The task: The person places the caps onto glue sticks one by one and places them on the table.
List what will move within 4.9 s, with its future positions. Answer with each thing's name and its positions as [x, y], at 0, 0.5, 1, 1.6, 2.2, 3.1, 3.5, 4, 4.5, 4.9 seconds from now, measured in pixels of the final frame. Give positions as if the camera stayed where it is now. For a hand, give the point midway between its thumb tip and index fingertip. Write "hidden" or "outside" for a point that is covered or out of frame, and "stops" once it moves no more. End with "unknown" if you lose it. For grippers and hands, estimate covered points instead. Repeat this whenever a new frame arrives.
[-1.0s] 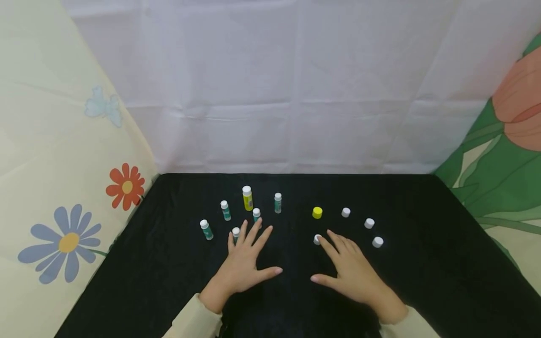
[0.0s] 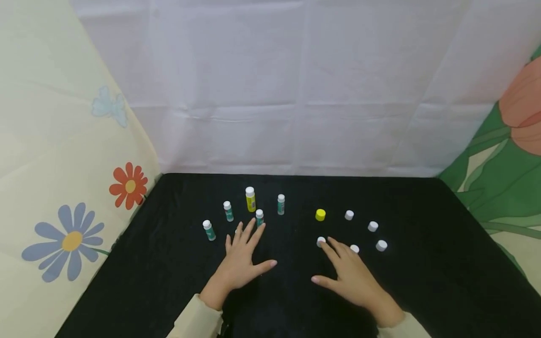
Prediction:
right hand: [329, 260] [330, 259] [329, 258] [330, 257] [331, 255] [330, 250] [328, 247] [327, 246] [324, 246] [322, 246]

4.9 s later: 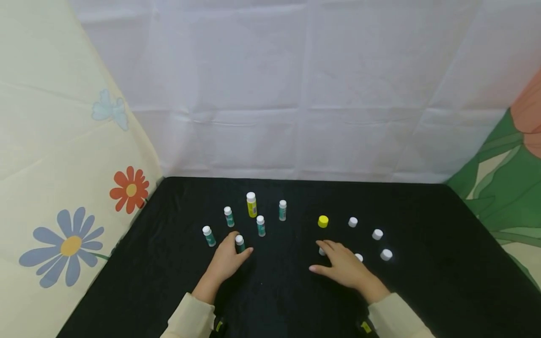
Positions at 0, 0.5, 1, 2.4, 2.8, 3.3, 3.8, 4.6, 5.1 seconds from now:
green glue stick: [240, 245] [240, 245] [241, 244] [243, 248] [245, 248] [248, 248] [248, 250] [257, 252] [260, 255]
white glue stick cap: [322, 251] [322, 251] [322, 251] [322, 254] [323, 255] [324, 260] [320, 261] [319, 261] [317, 256]
left hand: [256, 242] [256, 243] [254, 246] [259, 247] [261, 248] [264, 248] [265, 248] [271, 250] [275, 253]
right hand: [325, 255] [322, 256] [327, 257] [335, 256] [336, 259] [338, 261] [333, 262] [332, 261] [330, 257]

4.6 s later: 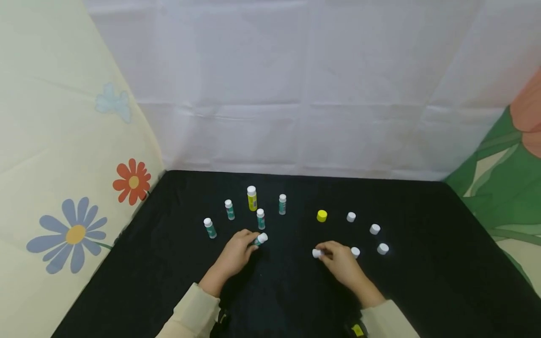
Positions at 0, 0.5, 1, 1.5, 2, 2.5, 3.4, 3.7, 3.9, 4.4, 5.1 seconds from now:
green glue stick: [257, 242] [259, 244] [262, 247] [262, 247] [265, 248] [269, 250] [271, 252] [273, 252] [274, 252] stops
white glue stick cap: [317, 253] [315, 248] [313, 247] [311, 246] [307, 246] [304, 247] [299, 249] stops
left hand: [271, 242] [274, 245] [276, 249] [277, 250] [279, 250] [283, 253] [286, 253] [287, 254] [288, 254] [290, 253] [292, 255]
right hand: [329, 254] [328, 250] [326, 250] [322, 247] [319, 247] [315, 249] [311, 251] stops

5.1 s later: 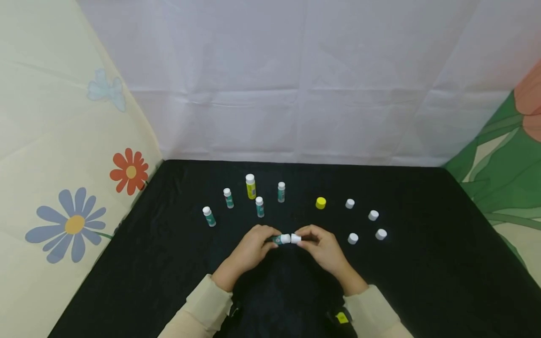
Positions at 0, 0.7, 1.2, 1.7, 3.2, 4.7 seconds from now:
green glue stick: [276, 239] [277, 241] [278, 243] [278, 245] [279, 247] [281, 250]
white glue stick cap: [296, 238] [295, 240] [294, 242] [292, 245] hidden [292, 250]
left hand: [291, 242] [292, 243] [292, 245] [292, 246] [294, 249] [296, 252]

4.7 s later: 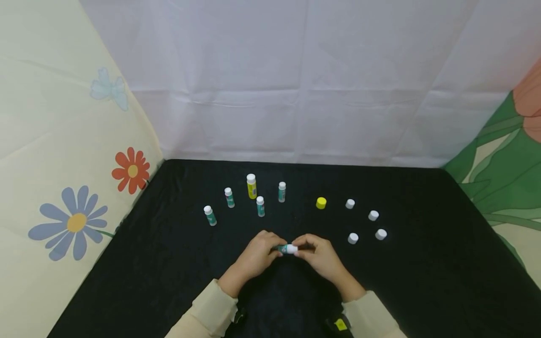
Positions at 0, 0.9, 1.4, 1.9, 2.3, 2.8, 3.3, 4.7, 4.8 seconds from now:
left hand: [297, 251] [301, 253] [302, 255] [302, 257] [301, 257] [300, 258] [300, 258] [275, 238] [275, 237]
right hand: [304, 250] [308, 253] [310, 254] [317, 252] [323, 251] [332, 250] [350, 249] [370, 244] [369, 244]

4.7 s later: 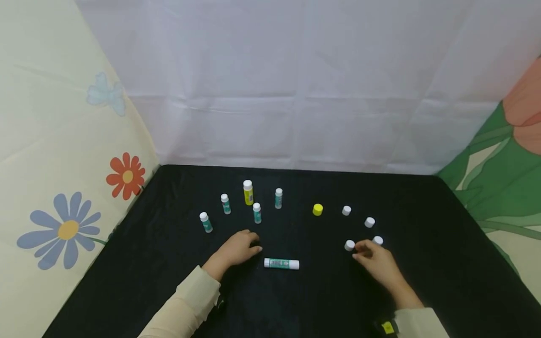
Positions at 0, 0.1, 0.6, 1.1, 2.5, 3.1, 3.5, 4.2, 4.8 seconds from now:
green glue stick: [257, 213] [257, 213] [257, 213] [257, 213] [259, 212] [259, 216] [261, 221] [268, 228] [269, 231]
left hand: [272, 246] [271, 244] [269, 238] [268, 227] [270, 218] [271, 222] [273, 226] [282, 230] [283, 234]
right hand: [366, 252] [366, 251] [365, 248] [361, 247] [359, 246] [361, 248] [362, 249] [361, 247] [352, 244]

